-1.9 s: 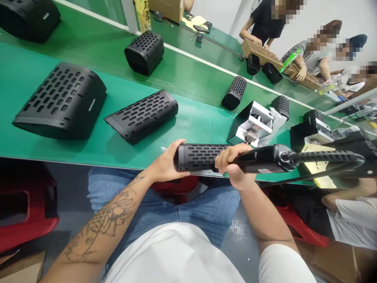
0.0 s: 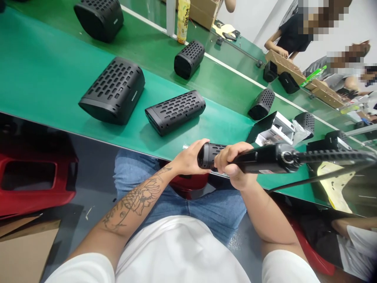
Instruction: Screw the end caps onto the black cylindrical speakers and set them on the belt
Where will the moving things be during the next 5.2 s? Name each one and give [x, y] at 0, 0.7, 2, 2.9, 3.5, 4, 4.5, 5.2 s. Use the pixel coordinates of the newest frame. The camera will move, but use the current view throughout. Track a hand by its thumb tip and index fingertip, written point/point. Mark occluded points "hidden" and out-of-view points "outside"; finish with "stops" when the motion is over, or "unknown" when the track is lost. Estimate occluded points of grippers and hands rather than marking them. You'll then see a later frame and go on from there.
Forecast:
black electric screwdriver: [259, 159] [316, 134] [304, 164] [312, 139] [306, 159] [289, 160] [319, 151] [333, 149]
black cylindrical slotted speaker: [223, 157] [225, 165] [219, 151] [231, 152] [223, 154] [223, 154] [225, 155] [227, 155]
left hand: [210, 171]/[210, 141] [215, 202]/[235, 207] [220, 165]/[229, 143] [218, 166]/[227, 138] [200, 167]/[206, 141] [203, 166]/[207, 143] [201, 166]/[207, 143] [206, 170]/[208, 139]
right hand: [221, 169]/[228, 162] [311, 122]/[302, 130] [276, 164]/[276, 164] [302, 125]/[297, 134] [282, 161]/[269, 156] [254, 161]/[255, 161] [293, 144]/[282, 143] [325, 140]/[309, 139]

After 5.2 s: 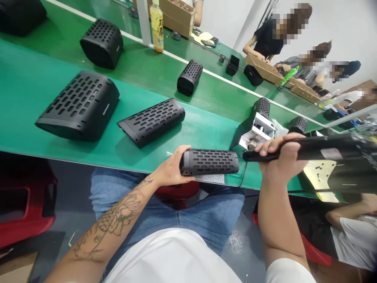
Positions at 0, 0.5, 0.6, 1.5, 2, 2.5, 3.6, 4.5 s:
black electric screwdriver: [300, 149] [230, 160] [228, 160] [329, 150] [289, 134] [297, 150] [334, 134] [295, 142]
black cylindrical slotted speaker: [209, 162] [202, 163] [201, 163] [209, 146] [233, 87] [232, 96] stops
black cylindrical slotted speaker: [190, 77] [190, 77] [190, 77] [190, 77] [190, 77] [213, 71] [209, 161] [205, 161]
left hand: [192, 178]/[191, 147] [195, 178]/[194, 148] [196, 178]/[195, 148] [196, 161]/[188, 138] [224, 105]/[213, 90] [209, 92]/[194, 75] [184, 170]/[192, 139] [186, 173]/[184, 145]
right hand: [291, 142]/[281, 140] [201, 177]/[207, 161] [196, 175]/[207, 162] [301, 139]/[282, 135] [273, 125]/[272, 133] [284, 143]/[280, 146] [340, 116]/[324, 125] [284, 133]/[280, 138]

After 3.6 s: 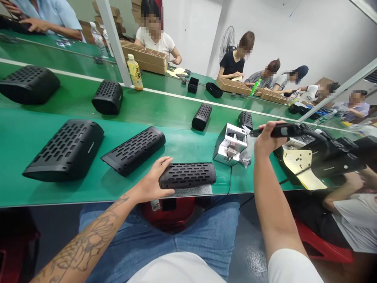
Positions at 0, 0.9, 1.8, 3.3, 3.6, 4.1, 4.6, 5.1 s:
black electric screwdriver: [280, 130] [255, 143] [239, 168] [257, 146] [230, 164] [215, 167] [216, 171] [250, 136]
left hand: [173, 189]/[175, 158] [174, 191]/[168, 165] [177, 194]/[169, 164] [176, 194]/[172, 166] [177, 194]/[173, 166] stops
right hand: [276, 117]/[273, 125] [244, 138]/[246, 141] [220, 173]/[228, 173] [251, 140]/[248, 143] [225, 175]/[217, 167] [194, 178]/[203, 175] [190, 188]/[198, 181] [240, 128]/[243, 136]

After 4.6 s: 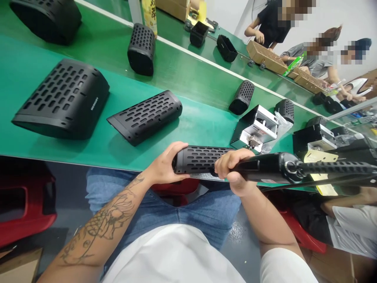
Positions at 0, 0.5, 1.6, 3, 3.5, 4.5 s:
black electric screwdriver: [262, 167] [293, 127] [233, 165] [218, 158] [300, 125] [291, 164]
black cylindrical slotted speaker: [203, 160] [206, 161] [207, 160] [209, 158] [205, 169] [202, 155]
left hand: [188, 174]/[188, 145] [189, 174]/[189, 146] [195, 177]/[195, 147] [196, 175]/[191, 146] [204, 200]/[226, 198] [205, 170]/[215, 144]
right hand: [224, 183]/[227, 171] [284, 114]/[280, 126] [189, 177]/[204, 166] [184, 195]/[199, 158] [297, 114]/[285, 121] [272, 164]/[263, 159]

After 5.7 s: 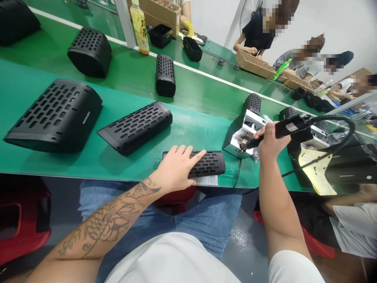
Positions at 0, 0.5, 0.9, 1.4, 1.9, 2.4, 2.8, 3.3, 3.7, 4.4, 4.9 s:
black electric screwdriver: [280, 130] [288, 168] [239, 164] [236, 167] [280, 128] [291, 144] [219, 176] [204, 172] [205, 168] [277, 135] [288, 141]
black cylindrical slotted speaker: [195, 163] [192, 165] [186, 167] [188, 167] [196, 163] [195, 167] [188, 170] [185, 171] [187, 172] [222, 88] [225, 99]
black cylindrical slotted speaker: [166, 75] [166, 75] [166, 75] [166, 75] [166, 75] [166, 75] [166, 75] [166, 75] [166, 75] [166, 75] [195, 72]
left hand: [193, 181]/[203, 152] [189, 179]/[195, 150] [190, 180]/[196, 150] [191, 179]/[196, 151] [193, 179]/[197, 151] [183, 183]/[180, 149] [186, 185]/[182, 151] [188, 184]/[185, 152] [184, 184]/[182, 151] [220, 107]/[205, 93] [198, 91]/[181, 79]
right hand: [272, 119]/[269, 127] [278, 175]/[257, 157] [212, 176]/[217, 164] [201, 184]/[209, 172] [264, 118]/[264, 126] [280, 134]/[273, 137] [186, 203]/[193, 170] [163, 198]/[180, 177] [166, 193]/[181, 175] [261, 126]/[263, 134] [277, 136]/[272, 139]

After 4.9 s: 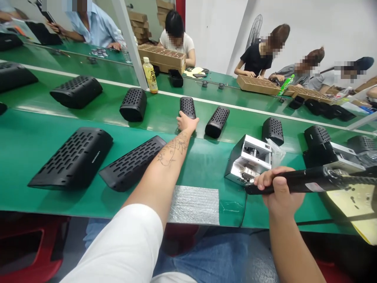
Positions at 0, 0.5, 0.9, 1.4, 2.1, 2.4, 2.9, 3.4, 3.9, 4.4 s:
black electric screwdriver: [292, 182] outside outside [272, 256] [310, 214] [286, 167] outside outside hidden outside
black cylindrical slotted speaker: [188, 109] [189, 187] [186, 219] [187, 215] [190, 206] [193, 205] stops
left hand: [198, 119]/[182, 110] [171, 190]/[177, 159] [166, 220]/[183, 190] [166, 222]/[183, 189] [169, 218]/[179, 186] [175, 221]/[175, 182] [179, 223]/[178, 182] [189, 243]/[197, 228] [190, 243]/[192, 244] [182, 224]/[180, 186]
right hand: [276, 176]/[273, 175] outside/[334, 255] outside/[264, 249] [236, 258]/[241, 238] [296, 207]/[277, 190] [271, 152]/[271, 161] outside/[244, 243] unknown

